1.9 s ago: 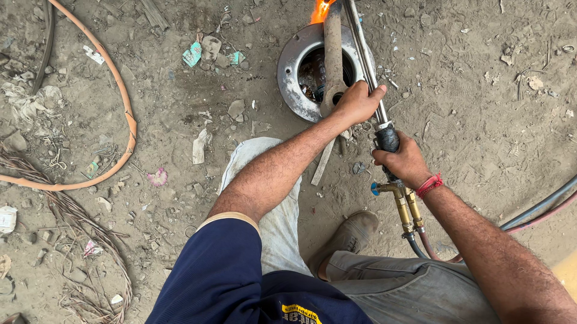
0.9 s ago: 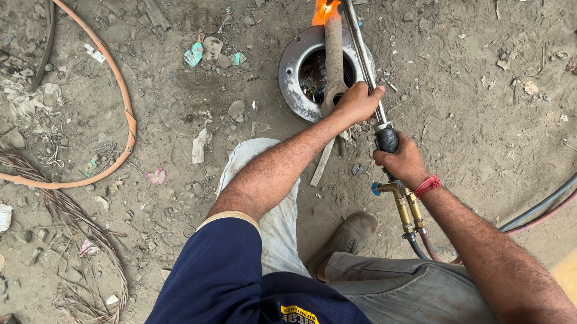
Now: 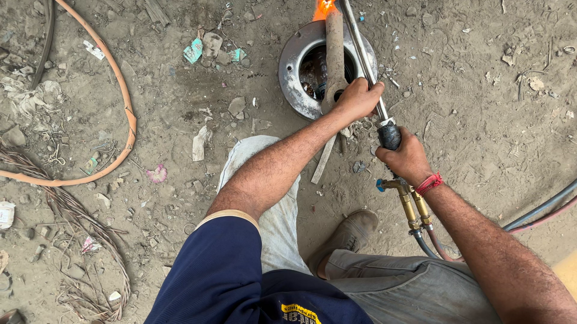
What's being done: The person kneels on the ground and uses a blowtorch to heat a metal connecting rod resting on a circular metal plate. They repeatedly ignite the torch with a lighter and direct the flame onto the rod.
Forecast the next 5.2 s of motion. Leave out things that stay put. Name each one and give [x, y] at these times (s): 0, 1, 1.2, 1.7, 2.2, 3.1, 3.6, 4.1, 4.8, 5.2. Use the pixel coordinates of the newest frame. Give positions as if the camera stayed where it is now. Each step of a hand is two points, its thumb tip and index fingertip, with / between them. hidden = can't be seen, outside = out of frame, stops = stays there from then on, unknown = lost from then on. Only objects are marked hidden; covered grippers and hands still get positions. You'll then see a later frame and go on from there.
metal gas torch with black grip: [385, 118] [382, 117] [381, 117] [384, 112] [428, 98] [473, 84] [449, 92] [467, 86] [449, 90] [456, 90]
left hand: [380, 83]/[372, 99] [374, 70]/[384, 84] [372, 67]/[382, 85] [387, 59]/[390, 80] [387, 81]/[399, 97] [413, 162]/[416, 158] [391, 183]/[393, 164] [421, 175]/[393, 173] [388, 151]/[393, 145] [409, 145]/[403, 159]
right hand: [379, 152]/[390, 139] [377, 145]/[381, 135] [416, 112]/[377, 128] [389, 125]/[376, 130] [414, 132]/[411, 122] [454, 119]/[443, 110] [434, 116]/[424, 111] [437, 103]/[435, 105] [427, 113]/[421, 109] [431, 113]/[425, 108]

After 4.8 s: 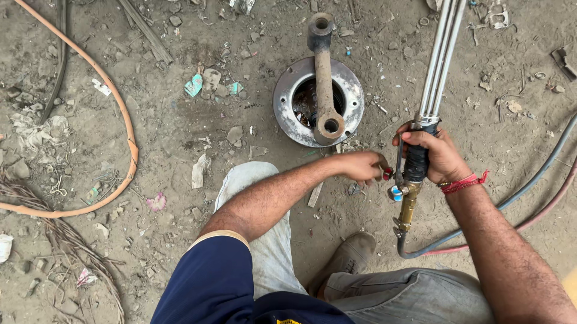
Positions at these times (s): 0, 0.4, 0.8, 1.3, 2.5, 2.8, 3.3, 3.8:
metal gas torch with black grip: [427, 115] [433, 115] [435, 113] [430, 115] [365, 136] stops
purple lighter: hidden hidden hidden hidden [420, 137] [421, 148] [432, 126] [445, 112]
left hand: [378, 172]/[382, 166] [396, 165]/[392, 180] [397, 160]/[390, 182] [389, 153]/[392, 165] [366, 95]/[371, 112] [369, 97]/[374, 116] [367, 97]/[370, 115] [367, 102]/[371, 119]
right hand: [408, 136]/[403, 132] [411, 136]/[406, 132] [413, 135]/[407, 133] [411, 136]/[405, 133] [426, 124]/[418, 109] [424, 122]/[416, 105] [446, 114]/[434, 86] [462, 115]/[455, 93]

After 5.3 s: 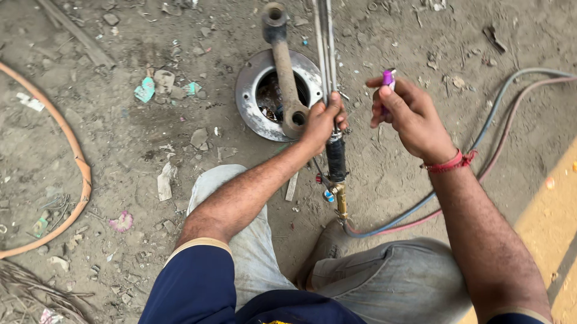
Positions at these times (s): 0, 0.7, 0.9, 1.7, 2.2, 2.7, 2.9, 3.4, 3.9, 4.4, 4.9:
metal gas torch with black grip: [334, 128] [349, 121] [349, 117] stops
purple lighter: [388, 91] [304, 44] [285, 43] [294, 5] outside [296, 5] outside outside [288, 19] outside outside
left hand: [336, 94]/[340, 110] [361, 120]/[356, 117] [358, 116]/[356, 116] [361, 115]/[357, 101] [359, 114]/[356, 100] [360, 114]/[358, 103] [360, 113]/[356, 100] [359, 115]/[357, 106] [359, 114]/[357, 106] [360, 111]/[356, 98] [358, 108]/[363, 110]
right hand: [383, 89]/[371, 84] [318, 17]/[301, 53] [294, 27]/[278, 45] outside/[291, 10] outside/[291, 3] outside/[292, 9] outside/[295, 6] outside/[293, 1] outside/[284, 16] outside outside

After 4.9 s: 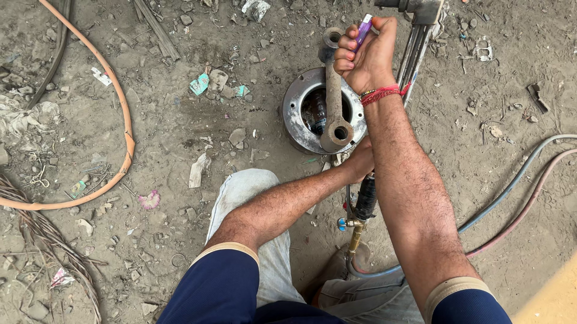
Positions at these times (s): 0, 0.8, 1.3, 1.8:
left hand: [394, 142]/[397, 144] [391, 142]/[397, 145] [393, 145]/[393, 136] [391, 145]/[388, 132]

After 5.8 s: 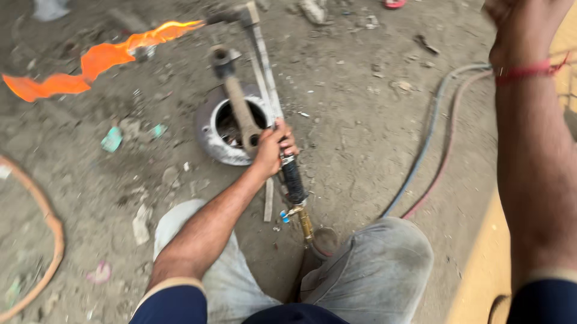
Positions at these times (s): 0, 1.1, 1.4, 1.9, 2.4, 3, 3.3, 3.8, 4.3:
metal gas torch with black grip: [284, 148] [322, 113] stops
left hand: [281, 120]/[284, 134] [313, 161]/[322, 163] [317, 165]/[323, 169] [315, 162]/[321, 176] [315, 163]/[322, 174] [315, 163]/[322, 172] [316, 164]/[323, 172] [314, 163]/[321, 167] [319, 169]/[320, 177]
right hand: outside [310, 130]/[309, 131] stops

